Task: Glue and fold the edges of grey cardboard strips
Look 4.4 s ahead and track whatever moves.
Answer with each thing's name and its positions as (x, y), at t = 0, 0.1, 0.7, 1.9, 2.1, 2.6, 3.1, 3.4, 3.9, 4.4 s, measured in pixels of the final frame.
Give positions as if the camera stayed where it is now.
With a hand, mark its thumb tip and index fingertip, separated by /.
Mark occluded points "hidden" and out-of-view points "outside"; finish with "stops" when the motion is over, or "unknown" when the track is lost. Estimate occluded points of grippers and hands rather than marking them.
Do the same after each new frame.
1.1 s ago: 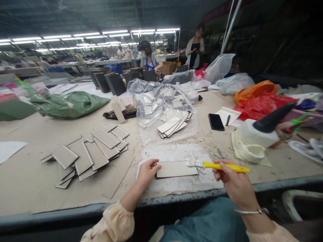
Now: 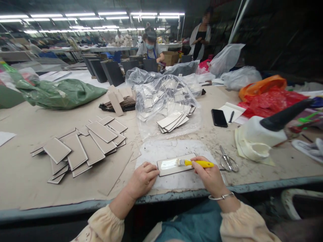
yellow-handled glue brush: (194, 163) (199, 162) (187, 165) (204, 165) (213, 166) (219, 168) (218, 165) (217, 162) (215, 163) (214, 164)
grey cardboard strip: (116, 173) (116, 173) (116, 173) (116, 173) (116, 173) (116, 173) (116, 173) (116, 167) (115, 167) (131, 171)
left hand: (156, 175)/(162, 173) (156, 175)/(161, 173) (156, 175)/(162, 174) (157, 175)/(162, 174) (157, 174)/(162, 174) (157, 175)/(162, 174) (154, 173)/(158, 171) (124, 173)/(120, 162) (114, 178)/(110, 169) (125, 183)/(122, 172)
right hand: (194, 162)/(191, 162) (198, 161)/(196, 162) (186, 164)/(184, 163) (203, 163)/(200, 164) (209, 164)/(207, 164) (214, 168)/(212, 165) (214, 169)/(213, 160) (211, 169)/(209, 161) (210, 170)/(207, 163) (205, 171)/(202, 165)

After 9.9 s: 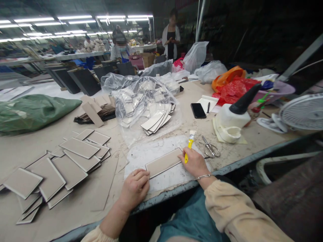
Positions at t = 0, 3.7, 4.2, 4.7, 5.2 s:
yellow-handled glue brush: (189, 147) hidden hidden hidden (190, 154)
dark-edged pale rectangular panel: (165, 163) hidden hidden hidden (165, 180)
grey cardboard strip: (165, 162) hidden hidden hidden (165, 180)

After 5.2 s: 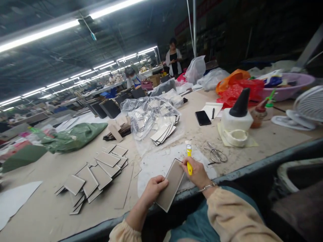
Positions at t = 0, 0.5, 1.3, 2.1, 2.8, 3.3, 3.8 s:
yellow-handled glue brush: (189, 159) (188, 161) (187, 163) (185, 162) (188, 162) (175, 168) (173, 170)
dark-edged pale rectangular panel: (171, 185) (156, 184) (104, 168) stops
grey cardboard strip: (171, 185) (156, 184) (104, 168) stops
dark-edged pale rectangular panel: (159, 132) (159, 132) (159, 132) (160, 133) (171, 172) stops
left hand: (168, 181)/(164, 186) (149, 180)/(150, 186) (126, 189)/(124, 180) (154, 138)/(153, 136) (155, 173)/(156, 172) (155, 187)/(161, 184) (155, 187)/(160, 184)
right hand: (181, 164)/(183, 165) (181, 169)/(182, 166) (180, 169)/(179, 164) (180, 168)/(177, 162) (189, 161)/(184, 159) (173, 165)/(173, 168) (170, 168)/(170, 170)

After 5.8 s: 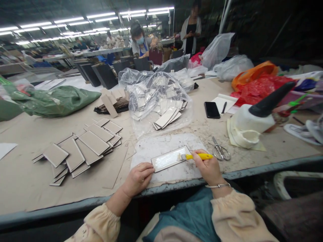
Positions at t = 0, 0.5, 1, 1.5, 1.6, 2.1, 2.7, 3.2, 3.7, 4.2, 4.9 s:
yellow-handled glue brush: (196, 157) (204, 156) (175, 158) (191, 155) (196, 154) (208, 152) (206, 152) (195, 153) (204, 152) (196, 154) (194, 153)
grey cardboard strip: (115, 167) (115, 167) (115, 167) (115, 167) (115, 167) (115, 162) (115, 163) (167, 166) (177, 158) (171, 159) (171, 160)
left hand: (151, 173)/(156, 171) (151, 173)/(156, 171) (150, 174)/(156, 171) (151, 173)/(156, 171) (151, 173)/(156, 171) (121, 173)/(116, 163) (113, 176)/(108, 161) (153, 178)/(162, 159) (149, 170)/(155, 167) (150, 173)/(156, 171) (151, 173)/(156, 172)
right hand: (194, 153)/(192, 156) (202, 154)/(200, 155) (174, 156)/(172, 157) (190, 152)/(189, 155) (197, 150)/(194, 152) (209, 147)/(204, 149) (205, 149)/(199, 147) (187, 161)/(188, 158) (195, 154)/(198, 155) (188, 155)/(190, 156) (188, 155)/(189, 157)

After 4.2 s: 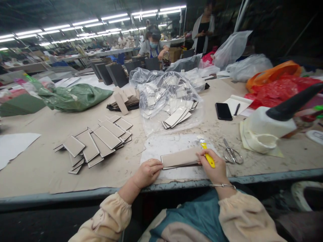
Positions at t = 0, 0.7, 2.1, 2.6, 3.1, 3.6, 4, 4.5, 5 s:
yellow-handled glue brush: (207, 154) (204, 154) (202, 153) (202, 151) (203, 150) (203, 151) (193, 153) (188, 154) (194, 152)
left hand: (160, 170)/(166, 168) (160, 170)/(165, 169) (160, 170)/(165, 169) (161, 170)/(166, 169) (161, 169)/(166, 169) (161, 169)/(166, 170) (161, 169)/(166, 169) (162, 169)/(167, 170) (167, 162)/(167, 154)
right hand: (198, 154)/(201, 156) (198, 155)/(199, 157) (198, 155)/(197, 156) (197, 154)/(197, 155) (197, 154)/(197, 155) (197, 154)/(197, 155) (190, 159)/(187, 159) (181, 168)/(183, 159) (187, 160)/(188, 155)

